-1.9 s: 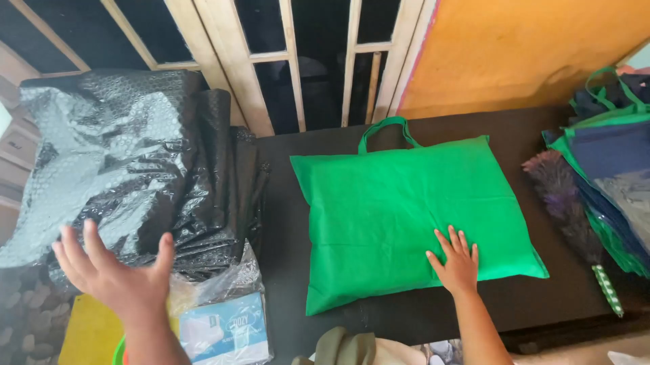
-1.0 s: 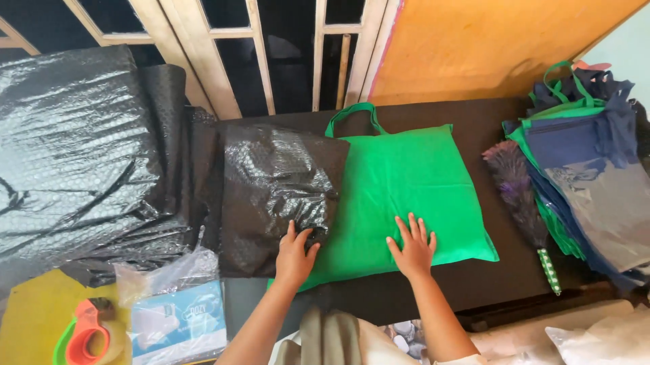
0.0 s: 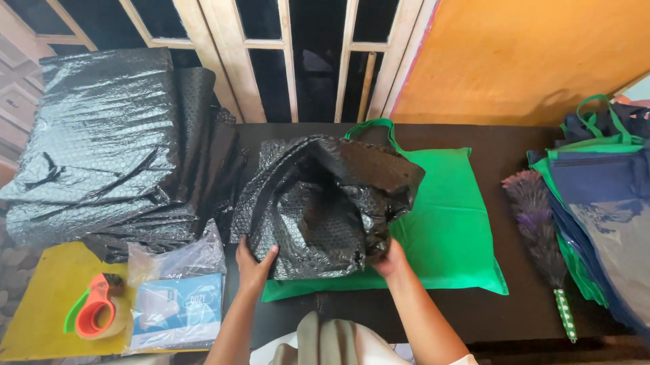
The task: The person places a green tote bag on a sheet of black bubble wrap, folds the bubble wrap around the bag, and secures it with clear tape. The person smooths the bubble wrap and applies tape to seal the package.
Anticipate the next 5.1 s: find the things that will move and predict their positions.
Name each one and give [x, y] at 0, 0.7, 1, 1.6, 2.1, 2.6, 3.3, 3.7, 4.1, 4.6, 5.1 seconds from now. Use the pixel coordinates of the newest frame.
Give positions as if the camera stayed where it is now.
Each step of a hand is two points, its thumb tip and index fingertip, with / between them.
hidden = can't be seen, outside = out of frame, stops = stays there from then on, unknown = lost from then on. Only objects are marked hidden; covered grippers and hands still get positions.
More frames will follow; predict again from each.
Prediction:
filled green tote bag: [432, 223] [432, 223] [432, 223] [432, 223] [432, 223] [432, 223] [531, 215] [583, 245] [590, 240] [578, 233] [578, 233]
black bubble wrap sheet: [323, 208] [328, 210] [300, 198] [297, 230] [287, 232] [288, 231] [308, 229] [314, 232] [314, 232] [326, 227] [349, 221]
left hand: [277, 249]/[243, 236] [136, 184]/[141, 173] [71, 234]/[120, 216] [270, 257]/[249, 239] [280, 256]/[251, 244] [296, 260]/[276, 244] [336, 266]/[304, 248] [346, 264]/[309, 247] [255, 277]/[230, 262] [255, 285]/[247, 273] [280, 259]/[262, 254]
right hand: [383, 214]/[381, 211] [437, 186]/[446, 165] [422, 213]/[424, 189] [329, 247]/[335, 210] [323, 258]/[321, 227] [456, 239]/[480, 230] outside [509, 244]/[521, 222] [493, 253]/[488, 232] [312, 270]/[313, 250] [288, 261]/[291, 260]

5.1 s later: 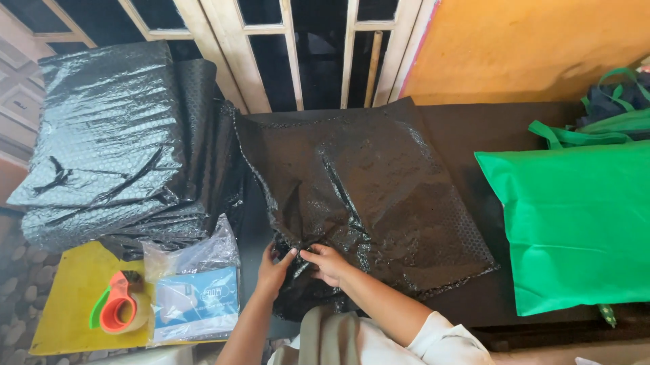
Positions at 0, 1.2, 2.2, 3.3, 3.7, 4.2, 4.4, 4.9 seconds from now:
black bubble wrap sheet: [361, 208] [376, 217] [384, 228] [395, 207] [384, 218] [393, 215] [389, 225] [386, 218]
left hand: [293, 248]/[275, 244] [332, 282]/[316, 248] [283, 227]/[266, 215] [303, 253]/[289, 222] [257, 270]/[227, 261] [307, 282]/[270, 263] [306, 280]/[271, 259] [312, 280]/[281, 258]
right hand: [302, 250]/[304, 249] [400, 241]/[405, 213] [449, 182]/[465, 168] [431, 211]/[435, 184] [433, 216]/[436, 188] [472, 257]/[485, 235] [473, 264]/[492, 241] [438, 242]/[447, 221]

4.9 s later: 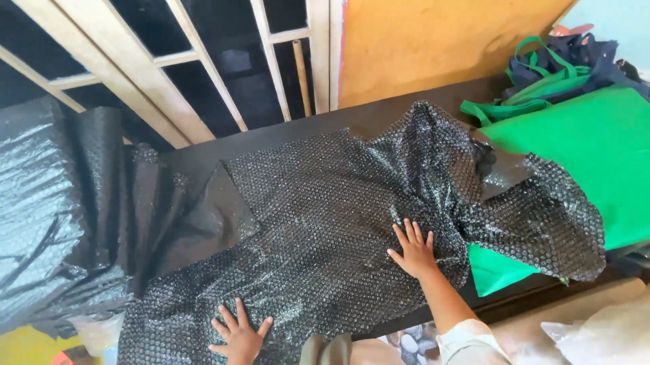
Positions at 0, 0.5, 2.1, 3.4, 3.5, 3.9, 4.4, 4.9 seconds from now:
filled green tote bag: [579, 167] [579, 167] [579, 167] [589, 177] [587, 175] [555, 182] [524, 196] [517, 192]
black bubble wrap sheet: [340, 228] [340, 228] [340, 228] [315, 225] [314, 226] [334, 230] stops
left hand: [272, 316]/[235, 300] [322, 292]/[294, 261] outside [418, 240]/[433, 213] [418, 242]/[433, 216] [441, 258]/[461, 235] [394, 234]/[379, 221] [446, 221]/[406, 204]
right hand: [389, 250]/[395, 226] [422, 245]/[422, 245] [595, 331]/[597, 242] [488, 210]/[496, 213] [503, 198]/[510, 206] [486, 187]/[494, 196] [463, 198]/[463, 188] [621, 182]/[639, 195]

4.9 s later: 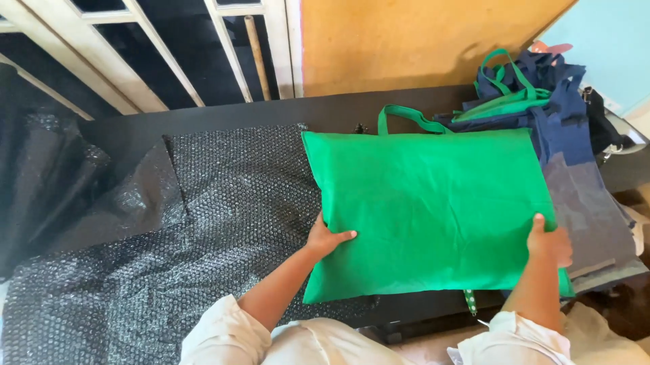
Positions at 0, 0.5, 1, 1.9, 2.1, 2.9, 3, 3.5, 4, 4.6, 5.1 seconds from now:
filled green tote bag: [432, 211] [366, 200] [213, 247] [247, 246] [252, 243] [274, 244] [275, 243] [272, 243] [267, 243] [253, 239] [252, 238]
black bubble wrap sheet: [239, 228] [239, 228] [239, 228] [239, 228] [239, 228] [119, 246] [116, 245] [123, 237] [95, 220] stops
left hand: [354, 231]/[325, 207] [245, 234]/[236, 206] [120, 281]/[108, 262] [152, 281]/[142, 261] [131, 259]/[152, 254] [63, 196]/[63, 190] [76, 195]/[72, 190] [107, 172]/[100, 161] [153, 207]/[148, 210] [138, 209]/[131, 217] [142, 207]/[132, 217]
right hand: [543, 214]/[559, 229] [524, 215]/[520, 226] [337, 233]/[338, 237] [369, 225]/[371, 226] [347, 213]/[368, 205] [381, 225]/[380, 226] [375, 220]/[378, 220] [358, 220]/[373, 217] [370, 219]/[374, 221] [353, 211]/[356, 215] [352, 211]/[358, 212]

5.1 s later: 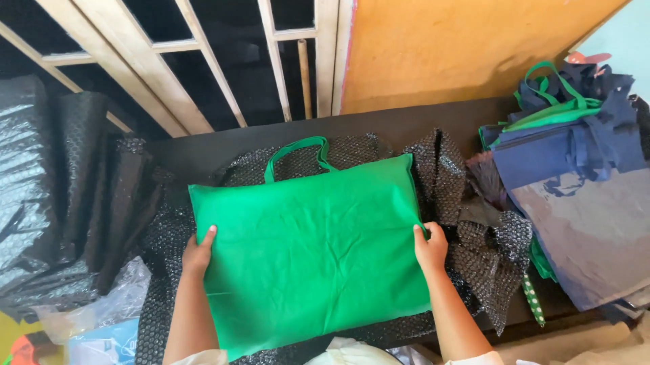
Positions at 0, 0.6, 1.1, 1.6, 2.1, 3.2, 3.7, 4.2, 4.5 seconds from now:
filled green tote bag: [313, 253] [311, 256] [318, 252] [322, 240] [322, 240] [312, 243] [309, 230] [313, 248] [314, 248]
black bubble wrap sheet: [173, 238] [173, 238] [173, 238] [301, 156] [304, 149] [298, 154] stops
left hand: [215, 225]/[200, 235] [211, 251]/[212, 250] [199, 223]/[196, 236] [191, 184]/[193, 206] [206, 171]/[198, 174] [265, 181]/[250, 191] [213, 231]/[186, 223] [217, 278]/[205, 276] [220, 272]/[205, 274]
right hand: [418, 224]/[423, 225] [400, 201]/[408, 194] [411, 164]/[422, 160] [395, 138]/[407, 129] [371, 140]/[375, 138] [312, 175]/[323, 177] [390, 184]/[404, 163] [413, 227]/[415, 226] [412, 222]/[417, 223]

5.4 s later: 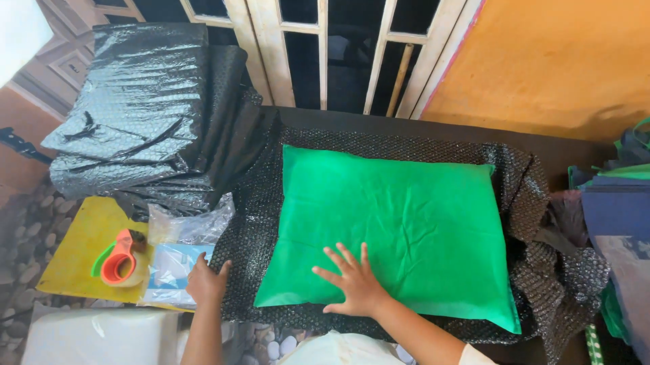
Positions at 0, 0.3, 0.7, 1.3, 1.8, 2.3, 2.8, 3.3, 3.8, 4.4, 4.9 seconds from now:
filled green tote bag: [391, 233] [391, 233] [389, 232] [395, 230] [422, 228] stops
black bubble wrap sheet: [254, 223] [255, 222] [257, 223] [261, 225] [269, 214] [302, 220] [319, 212] [318, 217] [316, 226] [314, 219] [318, 212]
left hand: [230, 260]/[203, 253] [226, 251]/[215, 252] [214, 249]/[213, 252] [212, 248]/[212, 251] [261, 256]/[257, 248] [316, 277]/[319, 259] [315, 314]/[314, 302] [309, 318]/[304, 310] [264, 334]/[265, 319] [246, 330]/[240, 325] [336, 300]/[322, 270]
right hand: [326, 312]/[314, 270] [283, 308]/[265, 273] [286, 295]/[281, 269] [295, 291]/[290, 267] [281, 214]/[290, 206] [292, 169]/[295, 174] [337, 177]/[344, 175] [339, 188]/[332, 171] [339, 188]/[331, 180] [337, 196]/[336, 175] [335, 229]/[341, 195]

